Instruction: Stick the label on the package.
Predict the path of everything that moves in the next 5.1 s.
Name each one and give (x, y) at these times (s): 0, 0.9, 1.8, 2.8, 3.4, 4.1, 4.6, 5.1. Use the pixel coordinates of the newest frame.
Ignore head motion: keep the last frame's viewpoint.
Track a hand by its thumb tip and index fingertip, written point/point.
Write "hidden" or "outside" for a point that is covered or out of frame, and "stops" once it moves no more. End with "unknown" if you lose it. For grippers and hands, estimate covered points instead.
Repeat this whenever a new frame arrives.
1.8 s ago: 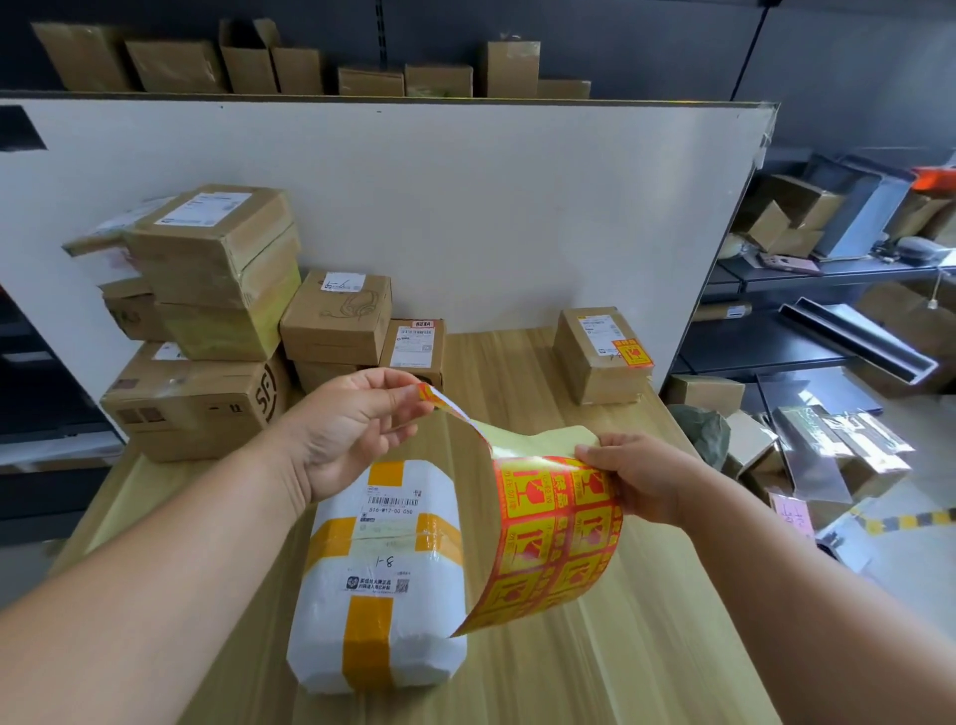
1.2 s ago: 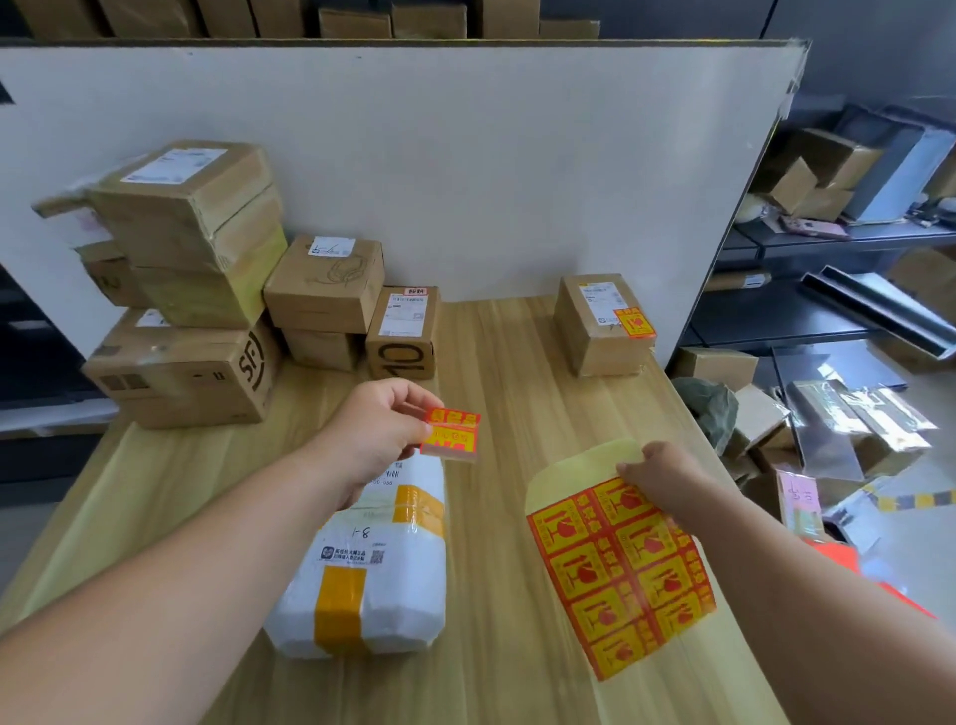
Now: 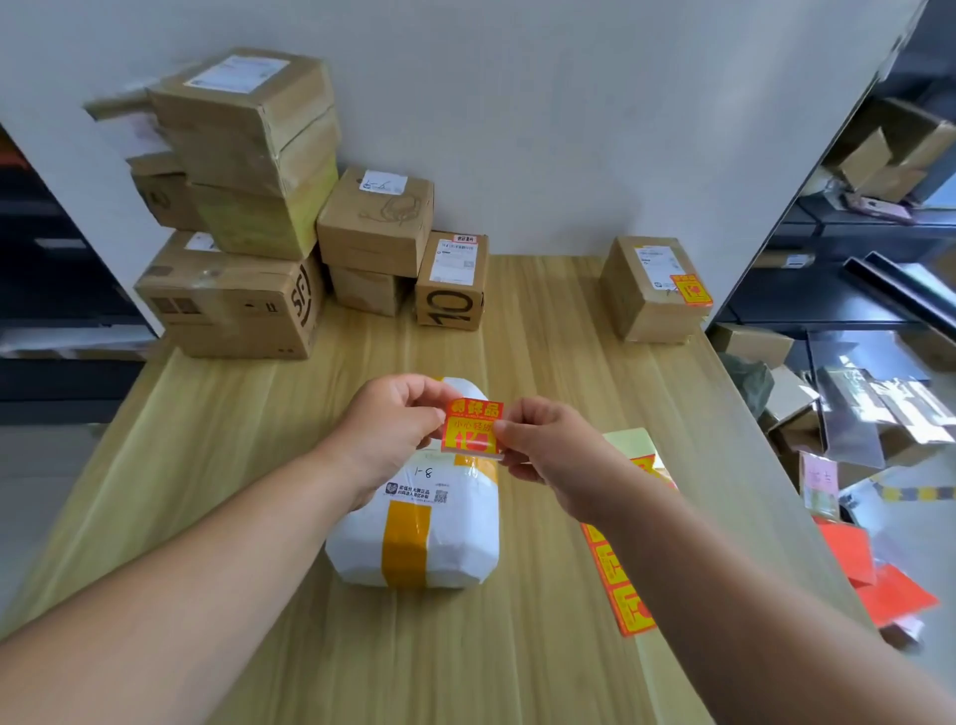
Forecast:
red and yellow fragile sticker: (472, 428) (510, 431) (485, 495) (465, 496) (464, 493) (464, 504) stops
left hand: (438, 416)/(463, 403) (372, 425)/(372, 382) (403, 515)/(407, 466) (419, 484)/(435, 467) (430, 494)/(435, 462) (441, 528)/(432, 460) (443, 538)/(429, 462) (440, 534)/(424, 462)
right hand: (494, 426)/(499, 433) (504, 435)/(498, 447) (476, 492)/(473, 509) (462, 490)/(467, 497) (463, 500)/(456, 476) (457, 538)/(468, 476) (454, 546)/(473, 479) (456, 541)/(474, 483)

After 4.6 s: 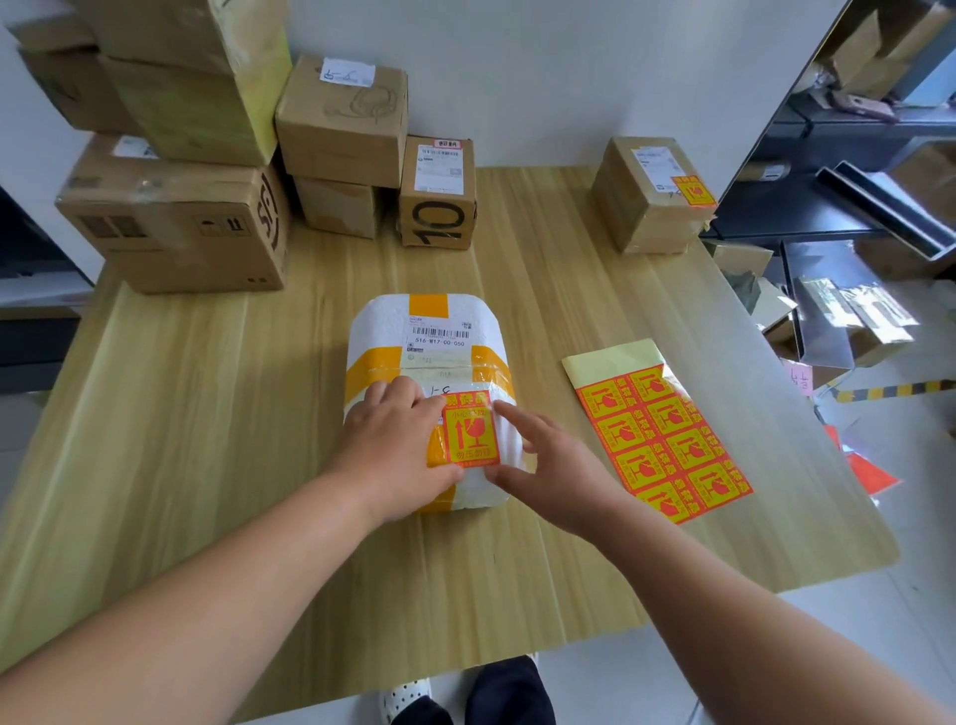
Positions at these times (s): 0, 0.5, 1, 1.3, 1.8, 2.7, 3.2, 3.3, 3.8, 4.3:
red and yellow fragile sticker: (471, 429) (469, 429) (467, 427) (596, 182) stops
white package with orange tape: (432, 389) (432, 389) (432, 389) (432, 389) (442, 391) (598, 186) (564, 183) (562, 182) (561, 184) (558, 190)
left hand: (476, 455)/(449, 380) (471, 451)/(443, 379) (450, 439)/(445, 380) (446, 459)/(445, 397) (419, 416)/(390, 407) (594, 260)/(543, 212) (575, 230)/(524, 198) (576, 221)/(521, 193) (566, 213)/(519, 173) (497, 184)/(482, 166)
right hand: (486, 463)/(497, 394) (487, 458)/(498, 399) (485, 435)/(484, 387) (488, 455)/(492, 399) (499, 430)/(520, 408) (629, 258)/(650, 210) (602, 230)/(615, 199) (600, 226)/(613, 195) (603, 223)/(621, 188) (543, 193)/(553, 163)

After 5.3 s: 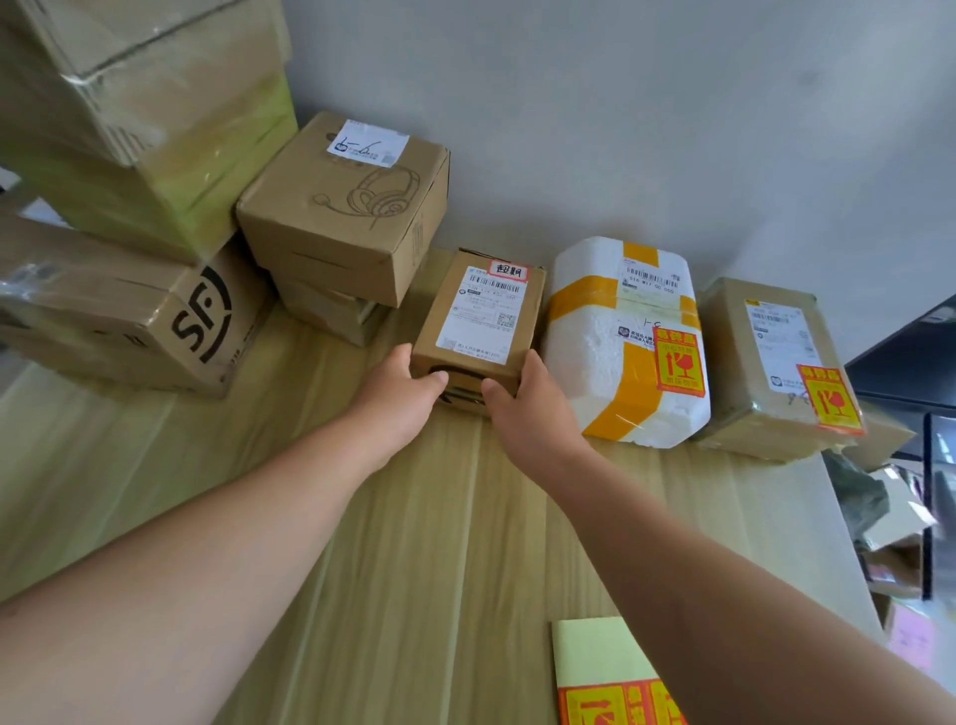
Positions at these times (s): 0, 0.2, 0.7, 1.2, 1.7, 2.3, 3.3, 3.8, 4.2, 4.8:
sheet of red and yellow fragile stickers: (605, 688) (605, 688) (605, 688) (605, 688) (605, 688) (605, 688) outside outside outside outside
small cardboard box marked 10: (480, 326) (482, 351) (413, 516) outside stops
left hand: (446, 370)/(432, 347) (441, 402)/(428, 375) (335, 637)/(343, 583) outside outside outside outside outside outside outside
right hand: (489, 376)/(504, 355) (497, 408)/(513, 386) (417, 628)/(439, 595) outside outside outside outside outside outside outside

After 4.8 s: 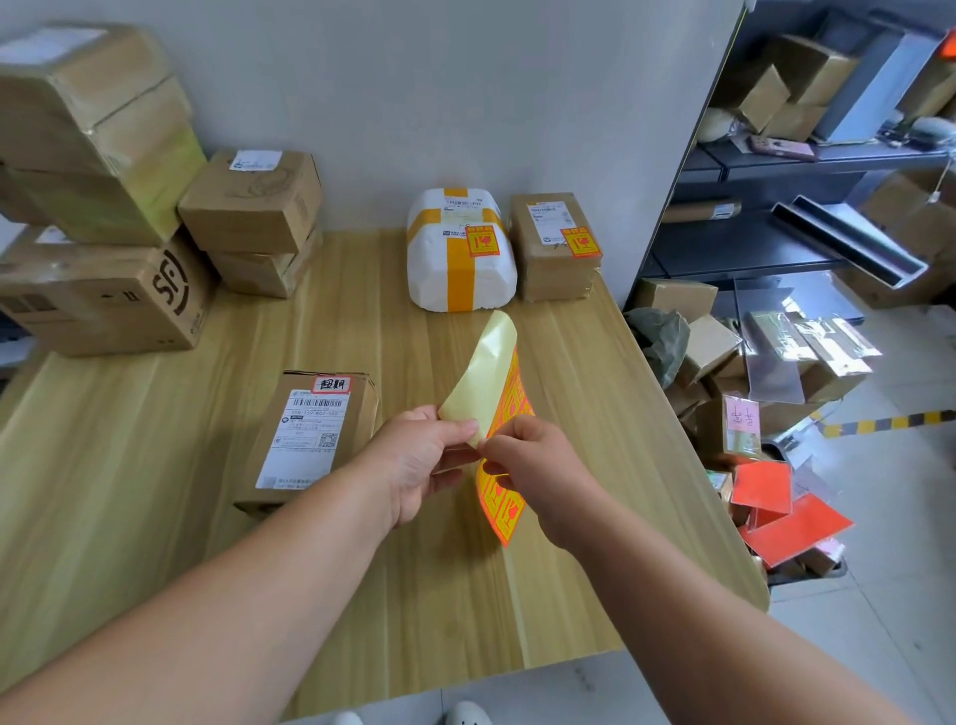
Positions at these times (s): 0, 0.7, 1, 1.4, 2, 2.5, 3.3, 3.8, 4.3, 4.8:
sheet of red and yellow fragile stickers: (496, 407) (493, 406) (485, 416) (477, 465) (486, 468) (486, 465) (513, 472) (501, 487) (527, 484) (473, 494)
red and yellow fragile sticker: hidden hidden (480, 428) (458, 421) (458, 426) (459, 425) (449, 407) (413, 407) (385, 380) (402, 397)
left hand: (479, 426)/(474, 418) (460, 420)/(461, 414) (436, 413)/(445, 410) (428, 402)/(437, 398) (464, 387)/(449, 408) (453, 397)/(457, 403) (440, 396)/(445, 398) (407, 392)/(406, 394) (365, 381)/(370, 370) (373, 410)/(392, 389)
right hand: (476, 441)/(488, 450) (480, 447)/(481, 454) (492, 450)/(492, 455) (529, 366)/(532, 383) (514, 394)/(522, 394) (513, 396)/(533, 391) (534, 386)/(517, 425) (527, 473)/(523, 464) (549, 469)/(549, 462) (446, 401)/(450, 413)

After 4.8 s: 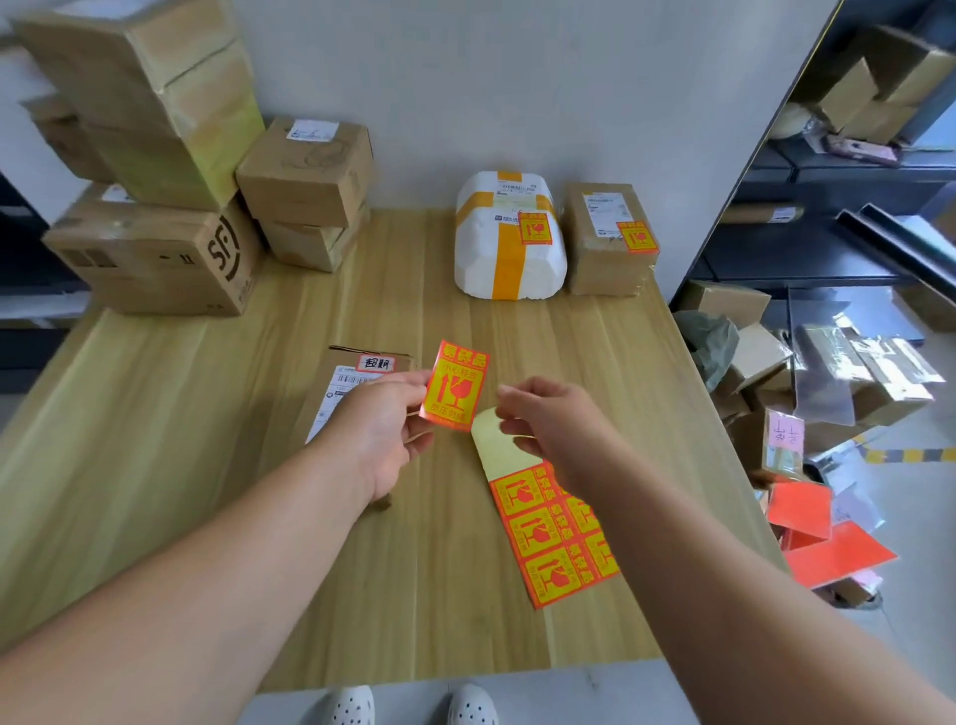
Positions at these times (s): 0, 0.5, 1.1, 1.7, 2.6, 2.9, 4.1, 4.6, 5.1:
red and yellow fragile sticker: (454, 384) (410, 377) (403, 392) (389, 446) (389, 452) (390, 452) (384, 452) stops
left hand: (424, 394)/(445, 375) (355, 385)/(379, 369) (297, 379)/(312, 370) (317, 440)/(334, 418) (341, 434)/(356, 410) (352, 428)/(364, 403) (343, 477)/(347, 455) (358, 480)/(359, 443) (327, 489)/(338, 467)
right hand: (497, 392)/(500, 404) (424, 376)/(424, 385) (400, 393)/(395, 399) (389, 434)/(385, 446) (387, 443)/(403, 436) (389, 415)/(398, 437) (384, 473)/(390, 440) (365, 482)/(390, 438) (368, 488)/(393, 440)

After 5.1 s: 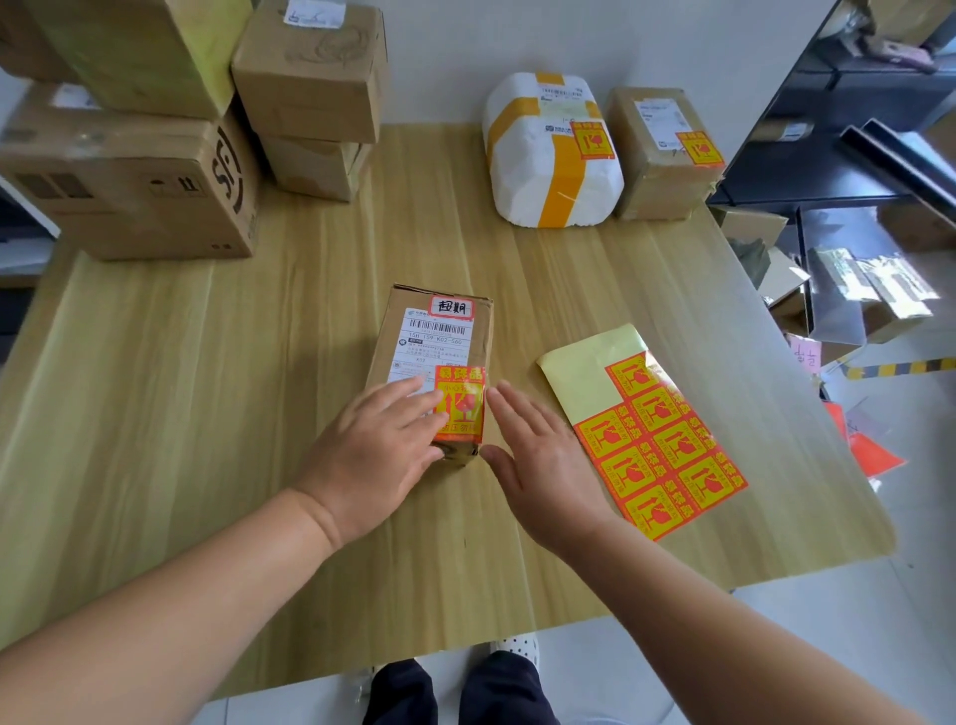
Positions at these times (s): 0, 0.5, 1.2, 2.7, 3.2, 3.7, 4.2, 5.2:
small cardboard box marked 10: (432, 368) (432, 368) (432, 368) (421, 344) (447, 205) (452, 136) (452, 128) (444, 107)
left hand: (437, 447)/(433, 422) (412, 467)/(422, 445) (401, 459)/(418, 419) (402, 385)/(360, 346) (432, 230)/(406, 212) (436, 154)/(415, 139) (431, 148)/(408, 133) (293, 84)/(241, 63)
right hand: (480, 443)/(489, 387) (466, 501)/(476, 430) (451, 473)/(479, 400) (442, 427)/(477, 362) (479, 260)/(504, 196) (485, 169)/(498, 130) (476, 155)/(486, 125) (350, 68)/(362, 70)

